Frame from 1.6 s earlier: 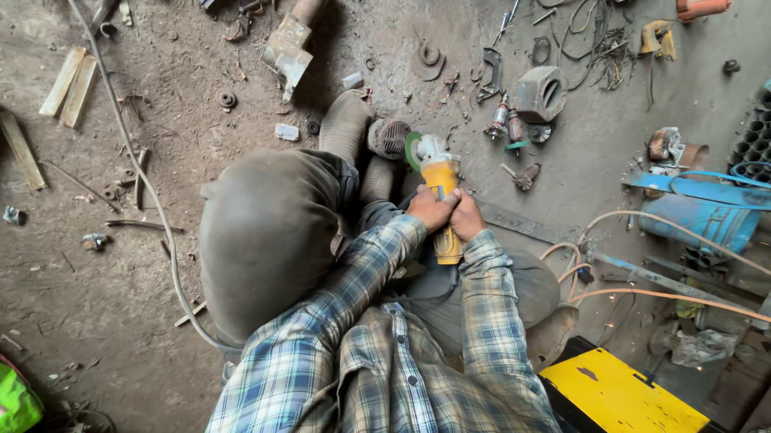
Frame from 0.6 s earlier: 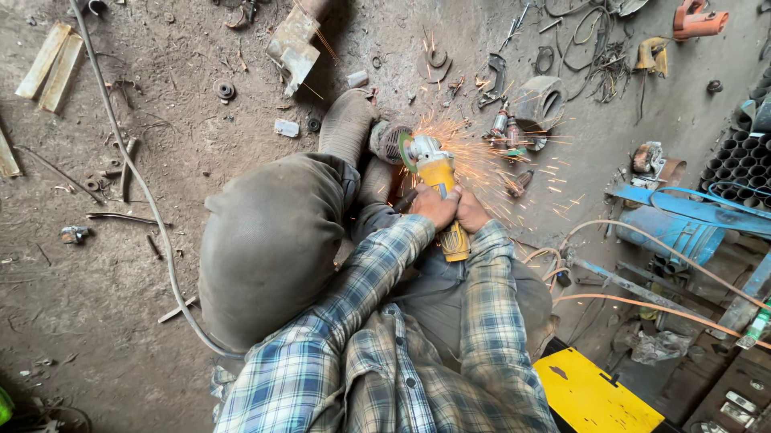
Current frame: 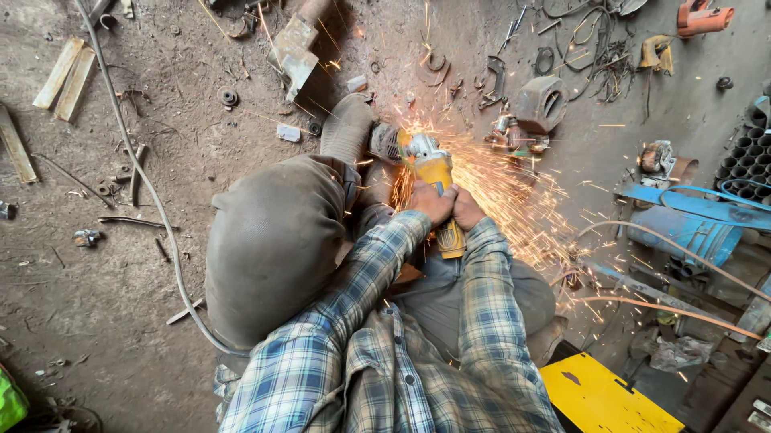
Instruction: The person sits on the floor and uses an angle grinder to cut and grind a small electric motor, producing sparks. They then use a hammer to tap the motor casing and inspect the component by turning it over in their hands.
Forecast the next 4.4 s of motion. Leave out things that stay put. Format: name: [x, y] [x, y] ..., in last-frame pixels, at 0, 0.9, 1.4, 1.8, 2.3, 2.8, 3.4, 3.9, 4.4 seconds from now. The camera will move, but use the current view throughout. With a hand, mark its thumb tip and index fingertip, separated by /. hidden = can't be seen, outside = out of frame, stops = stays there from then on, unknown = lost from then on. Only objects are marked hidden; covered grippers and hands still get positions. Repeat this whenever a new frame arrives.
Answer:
yellow angle grinder with green disc: [435, 180] [438, 180] [441, 181] [440, 181] [439, 191] [443, 185] [439, 184] [463, 181] [506, 181]
small grey electric motor: [385, 142] [385, 142] [385, 142] [385, 142] [385, 142] [385, 142] [385, 142] [385, 142] [393, 128]
left hand: [455, 186]/[421, 185] [457, 190]/[424, 189] [459, 191]/[429, 190] [457, 193]/[430, 193] [457, 199]/[425, 199] [454, 192]/[430, 195] [452, 191]/[431, 193] [411, 170]/[386, 146] [409, 153]/[411, 94]
right hand: [446, 193]/[439, 190] [445, 192]/[438, 192] [442, 198]/[439, 193] [444, 198]/[439, 197] [442, 207]/[442, 200] [445, 205]/[447, 193] [443, 204]/[442, 197] [445, 195]/[459, 190] [488, 188]/[496, 181]

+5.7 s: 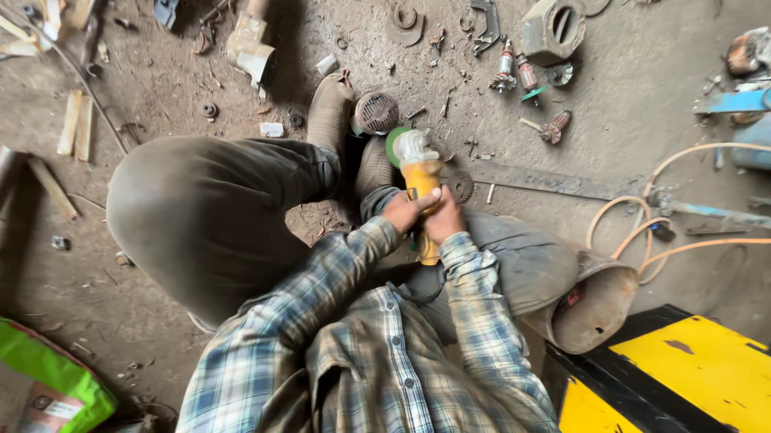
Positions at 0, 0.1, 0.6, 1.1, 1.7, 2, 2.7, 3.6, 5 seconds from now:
yellow angle grinder with green disc: [420, 185] [418, 183] [419, 185] [422, 181] [424, 180] [426, 181] [433, 174] [432, 169] [438, 166]
left hand: [434, 195]/[434, 200] [438, 192]/[436, 195] [435, 188]/[432, 191] [438, 186]/[434, 189] [439, 183]/[436, 187] [442, 185]/[438, 188] [453, 176]/[431, 186] [452, 169]/[440, 181] [457, 165]/[440, 177]

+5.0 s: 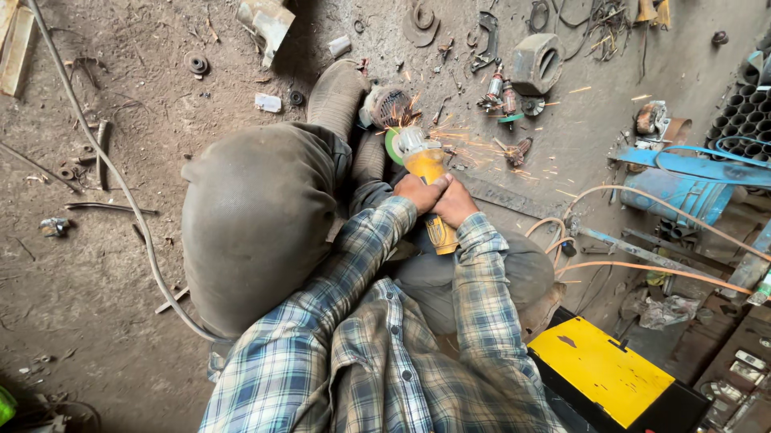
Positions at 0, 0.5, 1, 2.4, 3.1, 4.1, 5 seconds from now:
yellow angle grinder with green disc: [426, 176] [424, 175] [422, 177] [423, 177] [424, 175] [432, 185] [579, 393]
left hand: [448, 179]/[422, 186] [444, 182]/[409, 186] [443, 182]/[412, 187] [443, 181]/[415, 187] [446, 184]/[413, 182] [459, 195]/[437, 194] outside
right hand: [422, 204]/[423, 186] [420, 203]/[429, 185] [416, 202]/[428, 182] [418, 198]/[424, 185] [420, 205]/[427, 185] [429, 211]/[434, 194] outside/[566, 379]

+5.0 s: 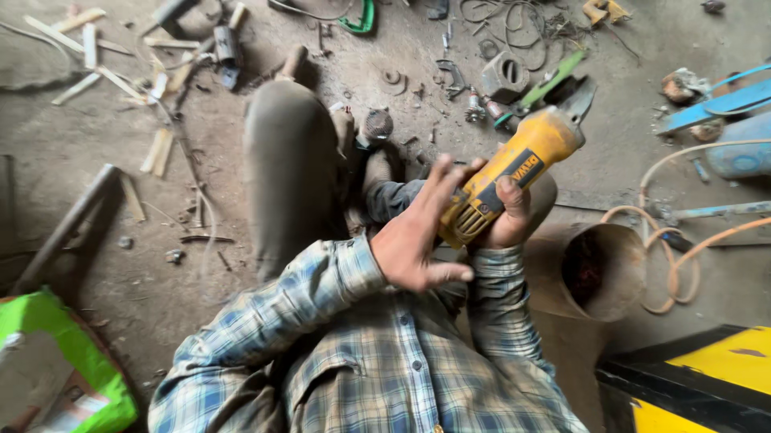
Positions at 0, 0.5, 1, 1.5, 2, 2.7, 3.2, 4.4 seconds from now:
yellow angle grinder with green disc: [520, 159] [209, 98] [104, 215] [107, 225] [138, 161] [138, 174] stops
small grey electric motor: [376, 126] [376, 126] [376, 126] [376, 126] [330, 128] [322, 132] [366, 81] [317, 87]
metal hammer: hidden hidden hidden [383, 113] hidden hidden hidden [406, 155]
left hand: [463, 263]/[461, 179] [234, 188]/[208, 156] [155, 235]/[117, 248] [145, 253]/[104, 252] [138, 156]/[103, 144] [239, 115]/[222, 83] [354, 68]/[346, 25] [320, 88]/[289, 42]
right hand: [511, 184]/[501, 152] [427, 150]/[418, 118] [446, 133]/[449, 120] [413, 127]/[418, 107] [333, 137]/[341, 91] [318, 133]/[332, 111] [389, 109]/[405, 47] [416, 163]/[424, 159]

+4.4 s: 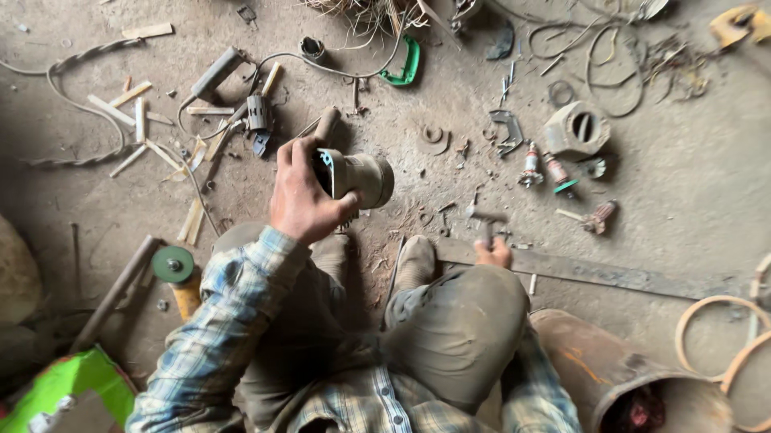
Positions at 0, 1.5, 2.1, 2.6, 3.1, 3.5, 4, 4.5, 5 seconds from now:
small grey electric motor: [354, 179] [392, 221] [400, 232] [403, 253] [405, 171] [374, 181] [371, 179] [346, 167] [363, 163]
metal hammer: [488, 225] [488, 201] [516, 211] [502, 204] [470, 229] [491, 242] [646, 334] [479, 196] [656, 421]
left hand: [351, 192]/[313, 138] [379, 207]/[366, 180] [408, 224]/[405, 197] [395, 248]/[387, 225] [394, 174]/[364, 131] [366, 178]/[334, 132] [369, 184]/[329, 133] [334, 166]/[297, 120] [347, 156]/[326, 138]
right hand: [504, 229]/[518, 222] [454, 216]/[464, 199] [487, 218]/[492, 208] [473, 219]/[479, 205] [464, 241]/[465, 243] [443, 213]/[444, 214] [578, 276]/[573, 271] [467, 210]/[479, 222] [512, 271]/[501, 246]

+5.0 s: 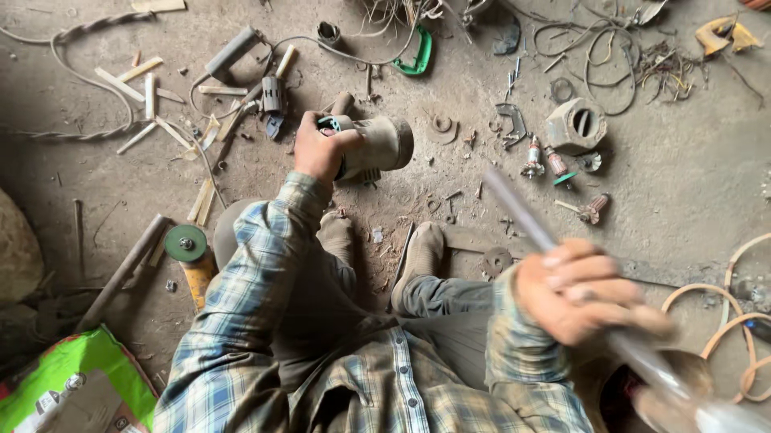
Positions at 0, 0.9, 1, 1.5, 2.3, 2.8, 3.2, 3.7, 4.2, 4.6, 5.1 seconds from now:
small grey electric motor: [371, 144] [395, 182] [380, 180] [393, 176] [382, 182] [398, 188] [417, 188] [404, 185] [398, 173] [387, 156] [369, 160]
metal hammer: [651, 367] [510, 219] [457, 183] [664, 320] [446, 221] [457, 244] [452, 238] [449, 234] [441, 223] [479, 188] [464, 184]
left hand: [356, 138]/[336, 122] [380, 223]/[390, 167] [377, 234]/[390, 178] [381, 220]/[388, 164] [357, 195]/[344, 145] [364, 168]/[370, 164] [402, 228]/[384, 128] [391, 184]/[376, 167] [384, 179]/[369, 161] [374, 161]/[362, 142] [365, 173]/[335, 155]
right hand: [514, 239]/[503, 215] [474, 195]/[468, 179] [461, 209]/[464, 202] [549, 245]/[563, 245] [454, 240]/[454, 226] [454, 233]/[473, 150] [449, 197]/[454, 163] [454, 176]/[445, 178] [437, 229]/[445, 229] [460, 200]/[466, 191] [461, 212]/[464, 205]

